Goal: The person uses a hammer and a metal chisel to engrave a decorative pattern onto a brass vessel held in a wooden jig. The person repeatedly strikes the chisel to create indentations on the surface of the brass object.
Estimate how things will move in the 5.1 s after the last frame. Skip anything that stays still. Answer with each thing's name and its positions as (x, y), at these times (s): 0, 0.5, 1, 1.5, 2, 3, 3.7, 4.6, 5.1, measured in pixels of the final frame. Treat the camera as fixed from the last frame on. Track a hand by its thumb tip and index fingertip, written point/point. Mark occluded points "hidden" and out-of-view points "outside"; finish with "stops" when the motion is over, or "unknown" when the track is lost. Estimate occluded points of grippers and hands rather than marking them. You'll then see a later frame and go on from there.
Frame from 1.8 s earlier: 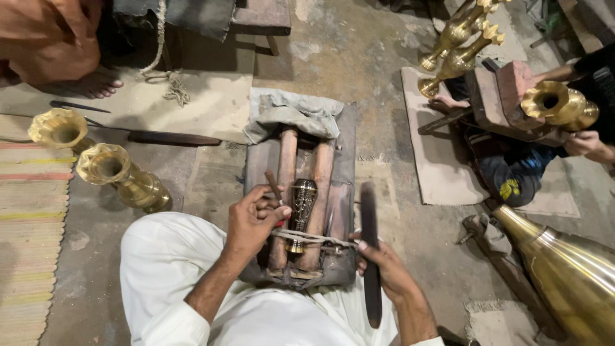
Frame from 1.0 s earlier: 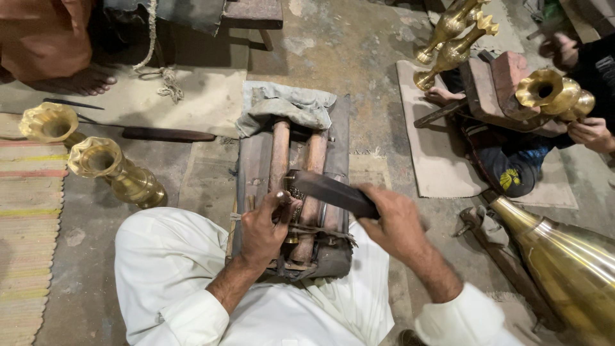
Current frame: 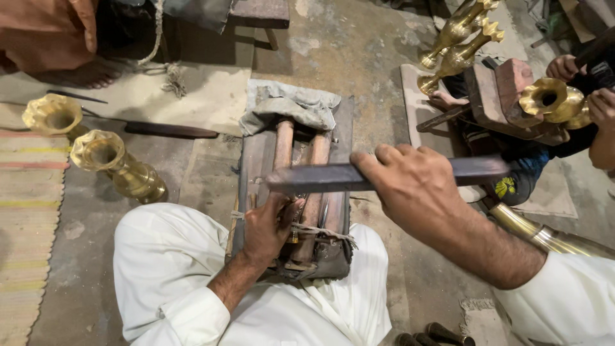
dark wooden hammer stick: (386, 176) (393, 171) (384, 171) (376, 164) (371, 162) (371, 149) (372, 148) (354, 155) (348, 248)
small metal chisel: (285, 206) (285, 205) (287, 203) (285, 198) (280, 195) (279, 188) (281, 187) (257, 186) (224, 202)
left hand: (295, 204)/(287, 196) (295, 205)/(288, 184) (293, 206)/(288, 192) (294, 203)/(288, 191) (291, 202)/(281, 195) (290, 203)/(283, 191) (293, 202)/(286, 193) (276, 200)/(268, 186) (241, 216)/(234, 201)
right hand: (377, 174)/(361, 158) (377, 167)/(371, 157) (379, 171)/(366, 156) (375, 165)/(362, 150) (363, 166)/(349, 148) (355, 150)/(339, 136) (359, 148)/(341, 137) (360, 162)/(343, 143) (330, 246)/(334, 241)

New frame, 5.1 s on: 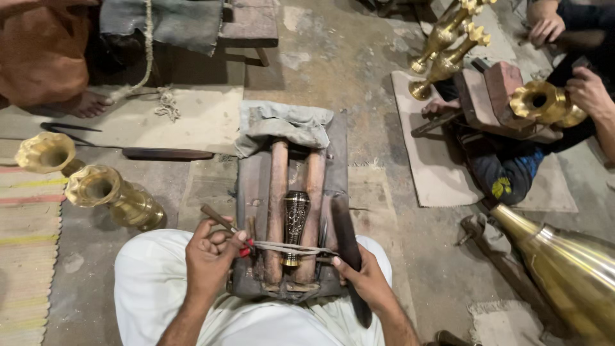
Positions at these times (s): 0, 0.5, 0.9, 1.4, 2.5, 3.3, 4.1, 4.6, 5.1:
dark wooden hammer stick: (351, 259) (353, 258) (364, 226) (378, 169) (383, 159) (377, 157) (387, 179) (387, 182) (386, 175)
small metal chisel: (223, 222) (268, 189) (281, 198) (283, 201) (285, 198) (288, 200) (297, 205) stops
left hand: (241, 235)/(233, 221) (278, 209)/(273, 187) (294, 205)/(283, 191) (284, 206)/(280, 189) (292, 207)/(283, 188) (293, 205)/(287, 195) (298, 213)/(296, 197) (300, 212)/(297, 194) (299, 212)/(297, 192)
right hand: (333, 259)/(337, 253) (334, 253)/(336, 249) (348, 240)/(351, 222) (367, 166)/(356, 158) (374, 161)/(364, 151) (381, 164)/(372, 143) (384, 185)/(383, 164) (392, 187)/(379, 168) (386, 181)/(384, 162)

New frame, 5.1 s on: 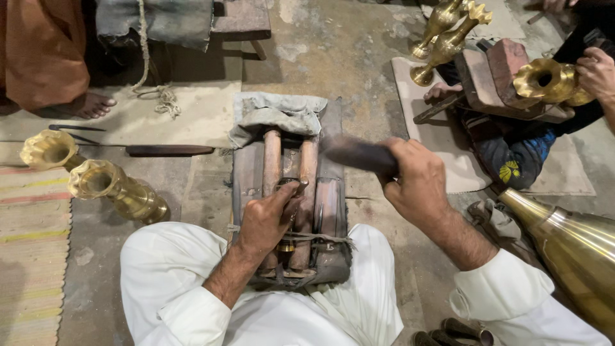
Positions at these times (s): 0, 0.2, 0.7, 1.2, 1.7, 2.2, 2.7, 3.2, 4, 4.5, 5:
dark wooden hammer stick: (382, 161) (384, 159) (388, 170) (393, 179) (385, 185) (388, 173) (388, 180) (384, 175) (392, 183) (394, 194) (376, 206)
small metal chisel: (298, 191) (299, 189) (299, 190) (303, 191) (308, 191) (309, 190) (309, 190) (311, 188) (312, 190) (306, 183) (312, 194)
left hand: (298, 201)/(295, 182) (296, 203)/(294, 181) (289, 207)/(294, 182) (296, 201)/(304, 180) (291, 205)/(303, 183) (287, 218)/(303, 183) (286, 209)/(306, 181) (289, 205)/(307, 179) (300, 204)/(307, 185) (308, 200)/(307, 179) (303, 210)/(310, 188)
right hand: (383, 167)/(380, 147) (379, 166)/(382, 148) (390, 173)/(378, 157) (395, 186)/(383, 166) (385, 195)/(380, 172) (392, 183)/(388, 160) (393, 184)/(381, 167) (390, 185)/(382, 164) (396, 188)/(385, 169) (393, 206)/(387, 183) (365, 219)/(370, 203)

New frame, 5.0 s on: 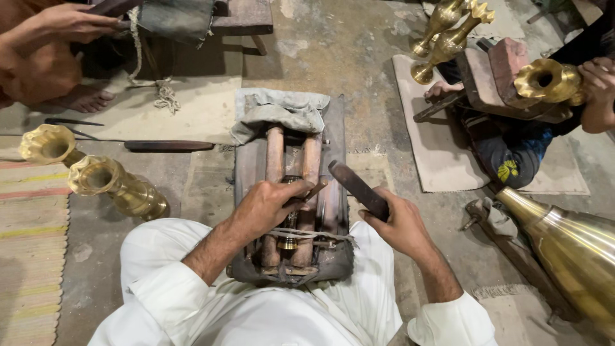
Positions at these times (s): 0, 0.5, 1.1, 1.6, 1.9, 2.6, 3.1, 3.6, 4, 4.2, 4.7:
dark wooden hammer stick: (377, 204) (391, 188) (391, 186) (396, 180) (394, 187) (402, 192) (396, 212) (365, 273) (366, 270) (363, 274) (376, 271)
small metal chisel: (313, 191) (314, 190) (315, 192) (317, 190) (317, 191) (318, 195) (315, 181) hidden hidden hidden (199, 210)
cloth-padded wooden jig: (290, 186) (290, 186) (290, 186) (290, 186) (290, 186) (290, 186) (290, 186) (293, 188) (292, 188) (289, 199) (287, 198)
left hand: (304, 208)/(312, 185) (302, 206)/(309, 185) (306, 206)/(312, 184) (305, 205)/(314, 183) (303, 206)/(313, 186) (303, 208)/(314, 192) (303, 202)/(312, 185) (252, 228)/(250, 211) (260, 221)/(263, 207) (255, 228)/(256, 219) (205, 215)/(209, 205)
right hand: (365, 217)/(371, 201) (392, 195)/(384, 173) (390, 190)/(384, 171) (386, 186)/(390, 167) (395, 192)/(390, 170) (401, 196)/(393, 177) (401, 222)/(396, 200) (354, 262)/(353, 271) (348, 258)/(353, 269) (346, 271)/(350, 280) (372, 257)/(365, 253)

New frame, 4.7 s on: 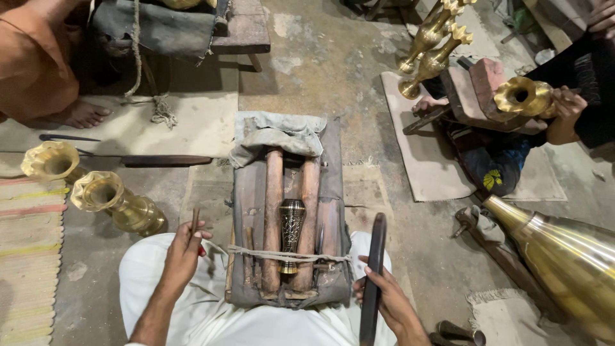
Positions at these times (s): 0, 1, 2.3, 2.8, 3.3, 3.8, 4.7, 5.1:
dark wooden hammer stick: (373, 281) (366, 283) (372, 269) (388, 217) (388, 214) (392, 213) (403, 189) (398, 193)
small metal chisel: (195, 225) (286, 195) (323, 188) (329, 195) (328, 192) (326, 193) (322, 192) (317, 193)
left hand: (201, 229)/(205, 219) (295, 221)/(284, 190) (313, 206)/(316, 185) (311, 206)/(315, 194) (306, 203)/(316, 190) (301, 201)/(314, 191) (293, 204)/(312, 187) (304, 209)/(311, 189)
right hand: (369, 267)/(362, 263) (356, 268)/(353, 268) (362, 269)/(357, 251) (387, 232)/(393, 207) (391, 232)/(394, 208) (392, 222)/(396, 204) (391, 205)/(405, 196) (400, 203)/(403, 186)

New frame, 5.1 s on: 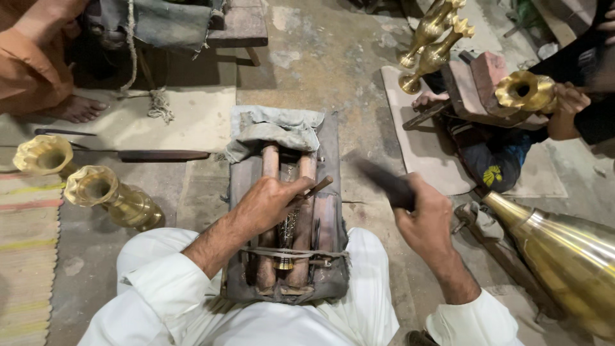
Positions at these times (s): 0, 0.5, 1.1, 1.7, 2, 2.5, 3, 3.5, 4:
dark wooden hammer stick: (396, 188) (397, 180) (395, 183) (388, 168) (384, 155) (374, 151) (382, 159) (377, 247) (362, 266)
small metal chisel: (315, 188) (312, 189) (304, 190) (299, 190) (295, 188) (291, 189) (281, 192) (227, 207) (281, 188)
left hand: (302, 205)/(309, 185) (300, 203)/(308, 184) (300, 204)/(302, 186) (296, 202)/(295, 187) (294, 203)/(292, 186) (291, 202)/(288, 188) (281, 200)/(282, 190) (242, 225)/(238, 208) (284, 208)/(281, 191)
right hand: (398, 199)/(401, 182) (398, 193)/(399, 173) (402, 194)/(391, 170) (392, 177)/(385, 149) (390, 169)/(386, 147) (380, 163)/(368, 139) (379, 170)/(364, 150) (362, 253)/(366, 245) (345, 261)/(348, 260)

